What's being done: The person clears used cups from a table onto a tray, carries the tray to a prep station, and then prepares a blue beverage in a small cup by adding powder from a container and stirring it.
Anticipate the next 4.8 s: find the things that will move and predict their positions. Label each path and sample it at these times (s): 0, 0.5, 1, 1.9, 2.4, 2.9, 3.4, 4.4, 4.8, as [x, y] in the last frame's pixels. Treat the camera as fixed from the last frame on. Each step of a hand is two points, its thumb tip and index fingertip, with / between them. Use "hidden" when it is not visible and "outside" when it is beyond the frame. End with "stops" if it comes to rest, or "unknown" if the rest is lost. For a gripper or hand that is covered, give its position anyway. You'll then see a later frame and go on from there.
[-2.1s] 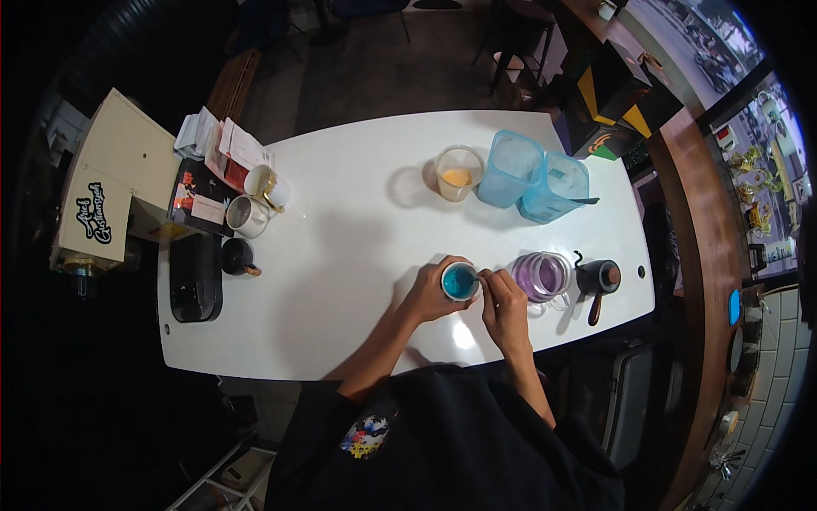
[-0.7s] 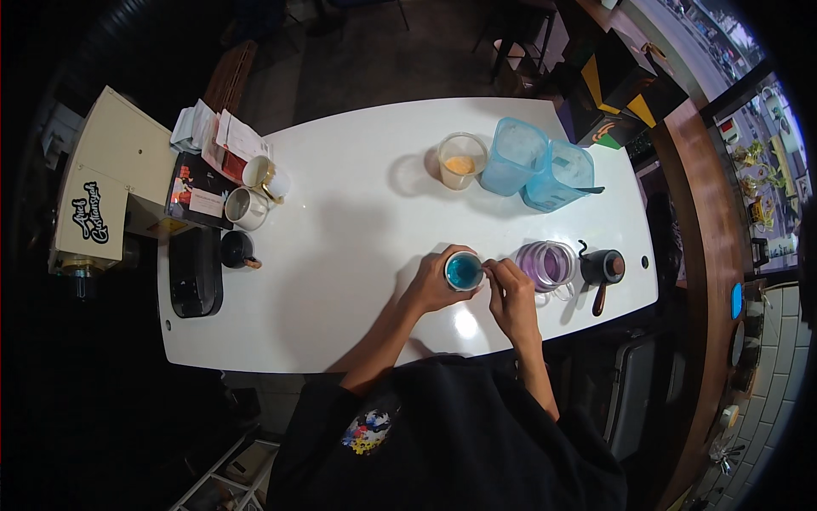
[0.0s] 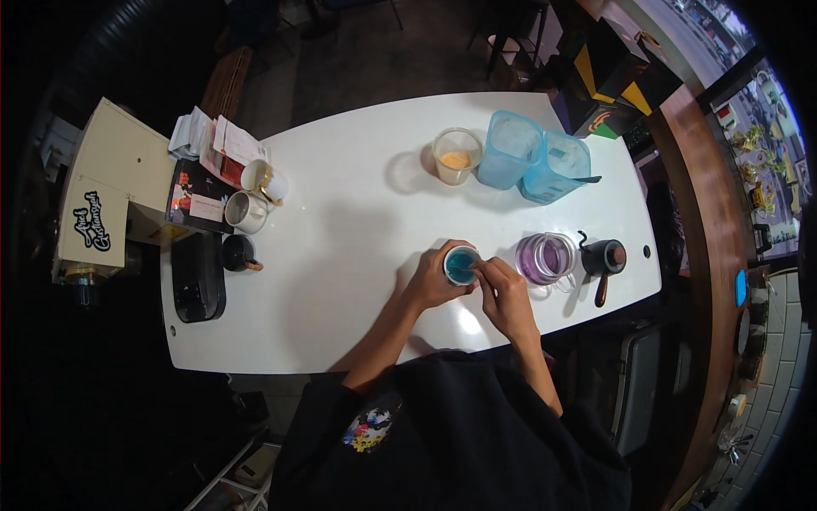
metal spoon: [468, 267] [469, 268] [477, 268] [589, 265] [561, 261] [557, 263] hidden hidden hidden
left hand: [476, 284]/[472, 254] [476, 285]/[471, 252] [477, 284]/[472, 253] [479, 285]/[471, 254] [479, 286]/[470, 252] [476, 295]/[462, 240] [393, 259]/[401, 254] [422, 474]/[419, 465] [458, 503]/[454, 500]
right hand: [482, 274]/[477, 266] [482, 274]/[477, 265] [486, 273]/[481, 266] [621, 272]/[613, 268] [576, 268]/[575, 268] [573, 270]/[575, 269] [556, 262]/[554, 261] [433, 406]/[438, 407] [437, 466]/[441, 466]

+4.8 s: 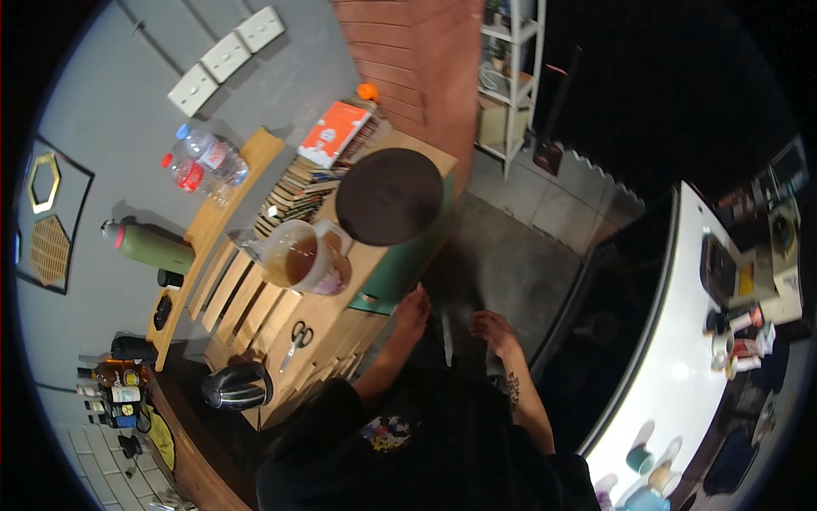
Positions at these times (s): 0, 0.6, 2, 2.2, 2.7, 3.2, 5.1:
small teal cup with white interior: [641, 459] hidden [637, 469] [642, 474] [649, 404] [654, 357] [710, 157]
round dark brown tray: [389, 197] [396, 197] [616, 364] [620, 370] [627, 377] [625, 354] [718, 149]
left hand: [415, 288]/[420, 287] [369, 275]/[385, 278] [586, 294]/[593, 309] [591, 300]/[596, 318] [601, 317]/[601, 331] [583, 301]/[588, 310] [690, 124]/[689, 137]
right hand: [481, 315]/[474, 316] [432, 234]/[433, 231] [629, 456]/[629, 476] [633, 460]/[633, 477] [629, 390]/[643, 407] [627, 350]/[650, 359] [721, 196]/[714, 198]

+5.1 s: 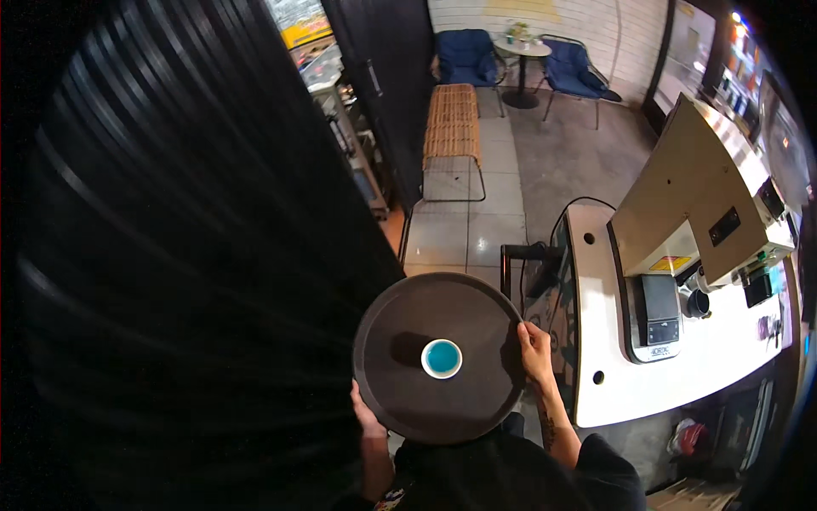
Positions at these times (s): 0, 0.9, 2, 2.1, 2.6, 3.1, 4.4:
small teal cup with white interior: [442, 358] [492, 188] [560, 100] [560, 94] [559, 71] [540, 53] [508, 47]
round dark brown tray: [440, 358] [492, 186] [556, 98] [557, 93] [558, 70] [538, 52] [510, 47]
left hand: [349, 382]/[367, 369] [431, 165]/[448, 167] [517, 85]/[527, 89] [518, 77]/[529, 85] [524, 62]/[531, 75] [510, 48]/[517, 57] [493, 37]/[494, 47]
right hand: [520, 324]/[516, 333] [555, 204]/[548, 210] [596, 110]/[592, 114] [596, 104]/[592, 108] [589, 70]/[586, 74] [564, 51]/[562, 54] [527, 54]/[532, 53]

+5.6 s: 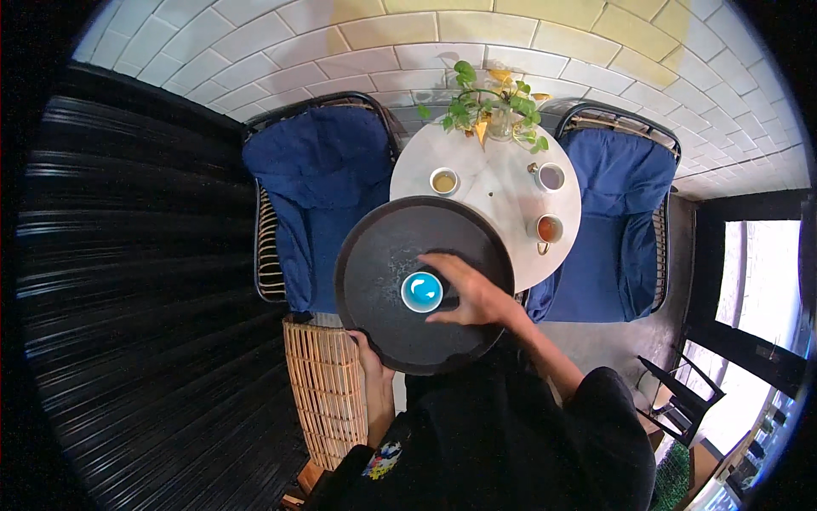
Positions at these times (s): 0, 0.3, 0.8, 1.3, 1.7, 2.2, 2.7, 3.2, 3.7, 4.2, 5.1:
small teal cup with white interior: [423, 291] [433, 291] [499, 242] [486, 242] stops
round dark brown tray: [424, 285] [425, 287] [389, 293] [401, 292] [402, 287] [411, 283] [444, 292] [540, 365] [589, 435] [628, 456] [656, 401]
white mug with gold handle: [548, 230] [548, 230] [548, 230] [548, 230] [549, 229] [547, 229] [594, 285] [595, 430] [614, 484] [649, 494] [686, 444]
left hand: [347, 328]/[367, 318] [351, 332]/[374, 318] [325, 341]/[344, 331] [335, 338]/[353, 330] [335, 335]/[355, 326] [337, 326]/[356, 319] [356, 312]/[385, 300] [480, 329]/[497, 331] [592, 401]/[586, 401] [646, 427]/[635, 430] [672, 382]/[654, 380]
right hand: [433, 318]/[425, 259] [435, 308]/[428, 268] [487, 250]/[505, 225] [473, 253]/[490, 227] [537, 249]/[540, 249] [536, 242]/[529, 245] [575, 293]/[565, 300] [567, 413]/[557, 420] [586, 467]/[583, 462] [628, 478]/[621, 478] [665, 446]/[660, 447]

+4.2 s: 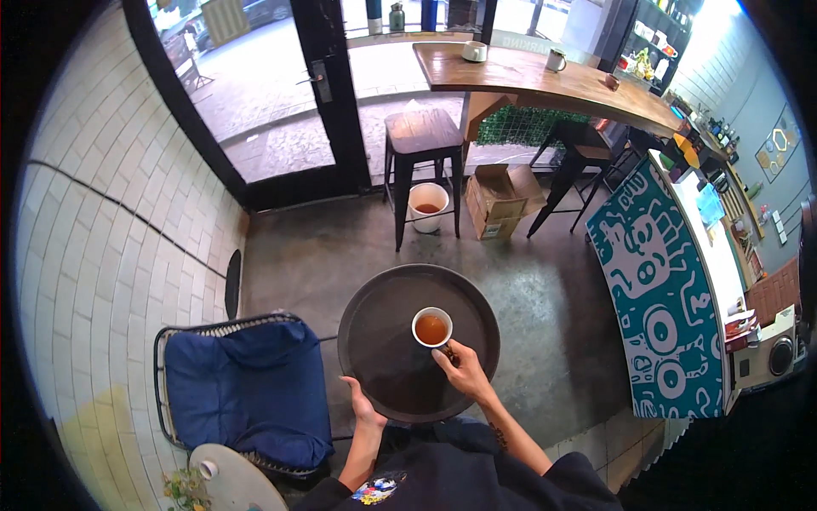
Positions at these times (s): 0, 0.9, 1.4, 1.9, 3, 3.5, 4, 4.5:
round dark brown tray: [419, 344] [383, 272] [440, 291] [445, 281] [426, 267] [545, 285] [621, 385] [656, 444]
white mug with gold handle: [431, 328] [438, 183] [436, 210] [450, 209] [445, 199] [574, 246] [640, 379] [670, 447]
left hand: [341, 374]/[373, 358] [328, 296]/[349, 304] [397, 324]/[418, 326] [407, 313]/[425, 319] [373, 276]/[392, 288] [497, 239]/[503, 259] [612, 324]/[600, 342] [671, 390]/[648, 397]
right hand: [435, 351]/[440, 358] [453, 203]/[455, 212] [442, 210]/[445, 217] [445, 199]/[453, 195] [460, 219]/[460, 232] [562, 279]/[561, 289] [653, 436]/[659, 438] [649, 490]/[635, 494]

